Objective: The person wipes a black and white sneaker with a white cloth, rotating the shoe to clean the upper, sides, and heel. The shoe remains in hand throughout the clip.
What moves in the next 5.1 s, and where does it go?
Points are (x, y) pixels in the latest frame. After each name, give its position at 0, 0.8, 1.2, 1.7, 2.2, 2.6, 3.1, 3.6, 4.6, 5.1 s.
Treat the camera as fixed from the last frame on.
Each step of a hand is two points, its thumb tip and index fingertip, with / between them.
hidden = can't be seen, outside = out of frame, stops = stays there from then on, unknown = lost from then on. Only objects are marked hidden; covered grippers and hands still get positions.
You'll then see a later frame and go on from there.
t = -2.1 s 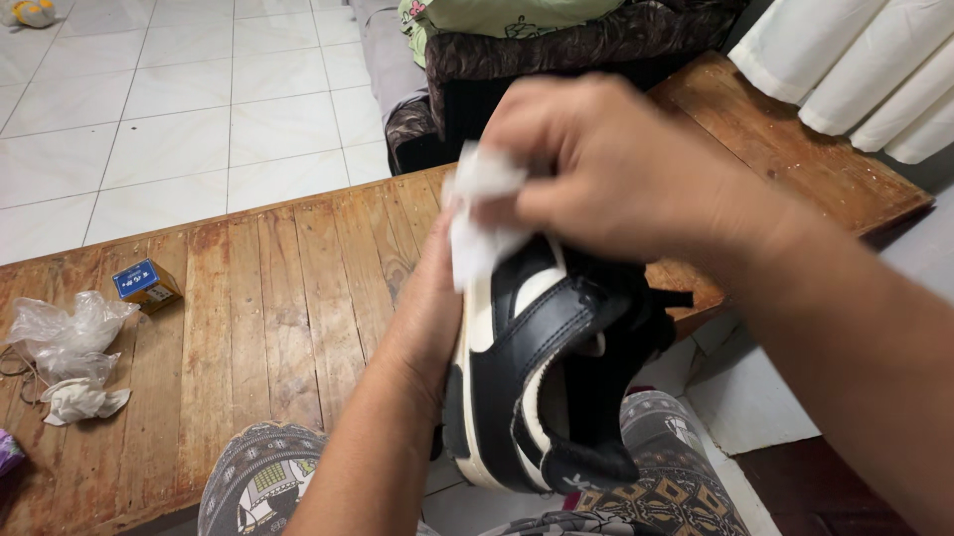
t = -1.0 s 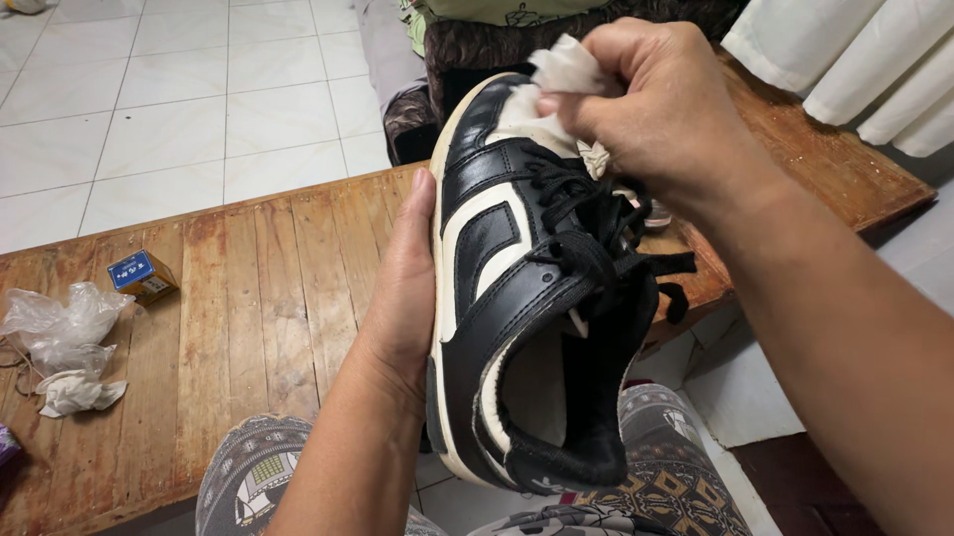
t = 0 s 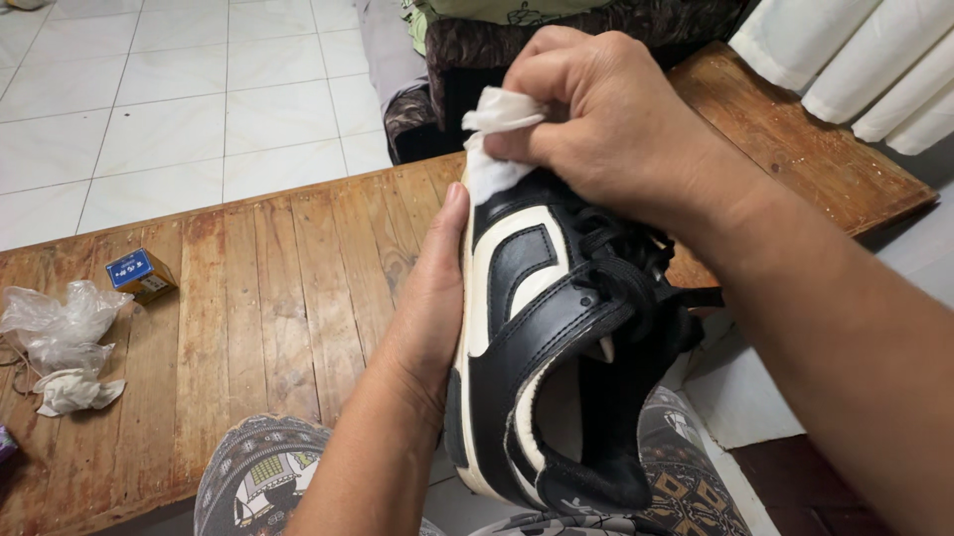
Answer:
black and white sneaker: (563, 308) (577, 318) (581, 310) (578, 309) (582, 312) (578, 298) (562, 287) (559, 282) stops
white wiping cloth: (499, 134) (512, 101) (558, 62) (585, 58) (596, 62) (581, 46) (582, 57) (552, 81) (574, 110) (578, 47)
left hand: (459, 185)/(532, 207) (486, 187)/(561, 212) (488, 183)/(564, 209) (483, 177)/(559, 198) (492, 181)/(566, 210) (472, 177)/(549, 198) (456, 174)/(536, 190) (450, 170)/(545, 179) (447, 177)/(541, 177) (449, 179)/(544, 186)
right hand: (510, 149)/(514, 133) (518, 118)/(527, 100) (557, 83)/(558, 80) (580, 73)/(580, 76) (586, 80)/(583, 83) (571, 64)/(568, 66) (568, 63)/(562, 57) (528, 91)/(530, 80) (569, 117)/(537, 92) (563, 71)/(559, 64)

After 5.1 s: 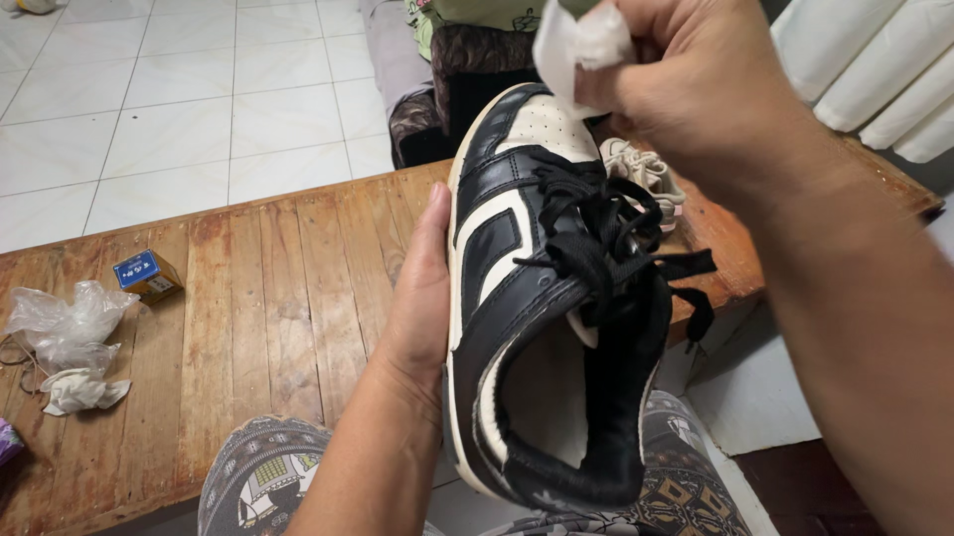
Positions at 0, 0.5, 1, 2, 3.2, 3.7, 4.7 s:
white wiping cloth: (578, 52) (507, 117) (508, 148) (490, 136) (503, 155) (496, 197) (525, 107)
left hand: (450, 182)/(545, 190) (452, 186)/(540, 193) (457, 184)/(535, 193) (458, 193)/(540, 198) (440, 185)/(525, 179) (431, 187)/(521, 186) (442, 190)/(522, 183)
right hand: (563, 76)/(559, 69) (526, 137)/(513, 139) (517, 152)/(496, 136) (496, 153)/(491, 133) (516, 169)/(496, 161) (536, 213)/(517, 201) (532, 127)/(535, 110)

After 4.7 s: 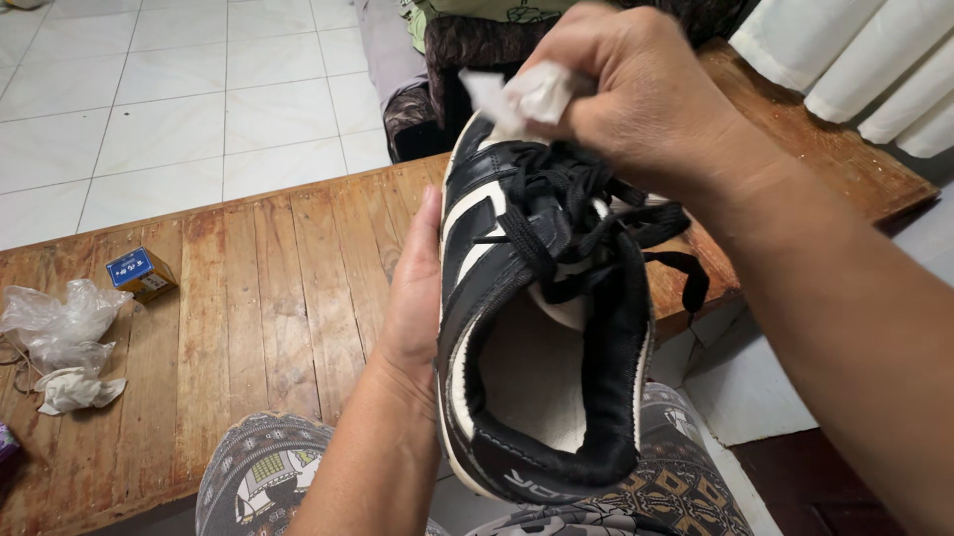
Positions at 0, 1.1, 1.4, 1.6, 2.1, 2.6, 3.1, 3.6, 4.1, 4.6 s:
black and white sneaker: (543, 286) (573, 312) (578, 312) (579, 314) (574, 305) (571, 307) (557, 297) (559, 298) (550, 289) (527, 282)
white wiping cloth: (522, 98) (522, 68) (488, 131) (505, 122) (557, 47) (552, 55) (558, 37) (587, 37) (585, 37) (607, 49)
left hand: (438, 184)/(519, 176) (472, 190)/(558, 207) (479, 188)/(556, 215) (481, 190)/(560, 213) (464, 184)/(555, 197) (464, 187)/(551, 200) (452, 180)/(540, 184) (454, 182)/(547, 189) (443, 185)/(520, 178) (424, 186)/(501, 178)
right hand: (528, 118)/(532, 101) (530, 76)/(519, 65) (509, 131)/(490, 117) (526, 129)/(518, 112) (561, 81)/(562, 76) (556, 75)/(552, 68) (552, 49)/(540, 37) (582, 64)/(577, 69) (566, 47)/(554, 50) (586, 70)/(579, 65)

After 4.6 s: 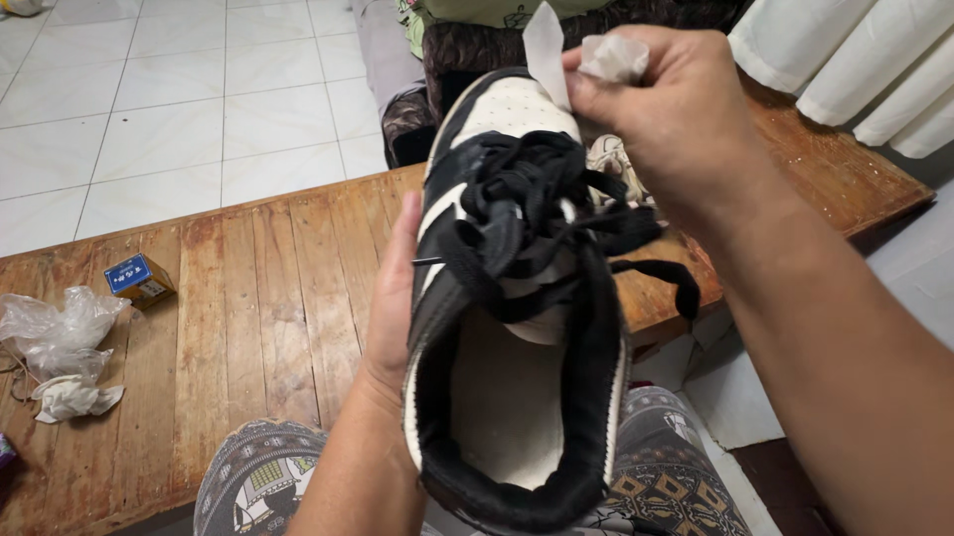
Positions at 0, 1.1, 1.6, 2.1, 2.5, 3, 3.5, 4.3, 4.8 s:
black and white sneaker: (516, 290) (498, 292) (495, 296) (531, 304) (539, 308) (526, 301) (495, 294) (485, 303) (437, 297)
white wiping cloth: (589, 60) (584, 58) (568, 96) (513, 100) (529, 77) (556, 55) (574, 41) (602, 64) (580, 92)
left hand: (412, 196)/(488, 187) (406, 220)/(446, 188) (427, 240)/(438, 195) (434, 202)/(507, 200) (440, 200)/(516, 196) (433, 200)/(503, 195) (435, 237)/(460, 209) (425, 236)/(459, 207) (389, 238)/(520, 244)
right hand: (569, 81)/(562, 76) (545, 88)/(566, 97) (548, 137)/(551, 118) (520, 115)/(525, 100) (514, 84)/(530, 97) (542, 78)/(531, 66) (559, 48)/(553, 60) (575, 71)/(563, 71) (551, 104)/(540, 85)

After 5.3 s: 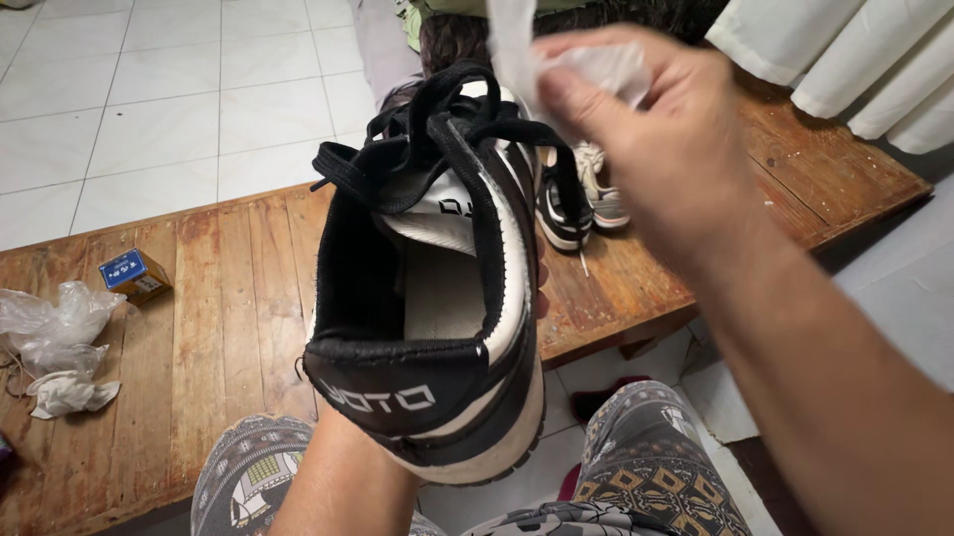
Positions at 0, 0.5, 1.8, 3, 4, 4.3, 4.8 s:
black and white sneaker: (435, 272) (442, 273) (450, 264) hidden (539, 308) (546, 303) (552, 303)
white wiping cloth: (574, 67) (567, 108) (614, 78) (553, 78) (533, 101) (501, 131) (533, 119)
left hand: (385, 138)/(499, 147) (409, 135)/(497, 142) (406, 125)/(485, 124) unknown
right hand: (544, 85)/(532, 71) (538, 123)/(530, 118) (584, 107)/(573, 120) (534, 97)/(537, 97) (527, 116)/(534, 99) (498, 153)/(494, 139) (516, 134)/(515, 126)

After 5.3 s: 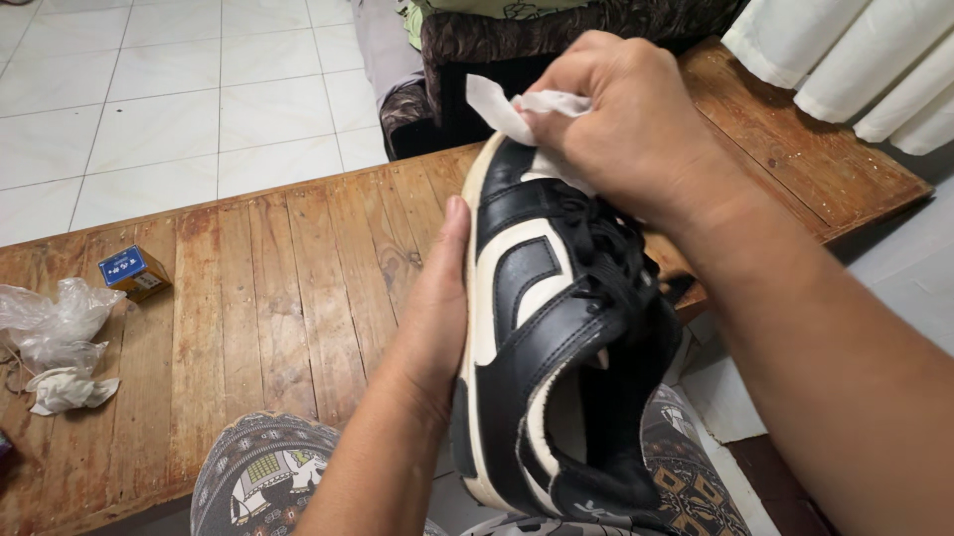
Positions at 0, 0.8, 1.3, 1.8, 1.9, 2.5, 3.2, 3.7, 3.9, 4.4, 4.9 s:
black and white sneaker: (563, 319) (542, 295) (531, 291) (498, 286) (487, 282) (437, 273) (483, 247) (511, 213) (490, 216) (471, 226) (449, 231)
white wiping cloth: (525, 113) (530, 103) (558, 110) (582, 97) (578, 101) (602, 105) (581, 134) (583, 100) (575, 127) (513, 176) (523, 166)
left hand: (457, 205)/(529, 226) (437, 191)/(512, 207) (421, 191)/(511, 201) (398, 193)/(474, 189) (394, 194)/(473, 190) (382, 155)/(465, 146) (370, 193)/(444, 204) (573, 170)/(512, 183) (504, 127)/(481, 155) (410, 150)/(415, 161) (368, 156)/(384, 153)
right hand: (514, 114)/(515, 104) (512, 108)/(506, 101) (540, 121)/(542, 104) (559, 105)/(549, 112) (552, 103)/(548, 115) (572, 106)/(557, 97) (534, 179)/(532, 157) (557, 145)/(560, 139) (561, 105)/(539, 122) (509, 160)/(490, 147) (544, 181)/(540, 156)

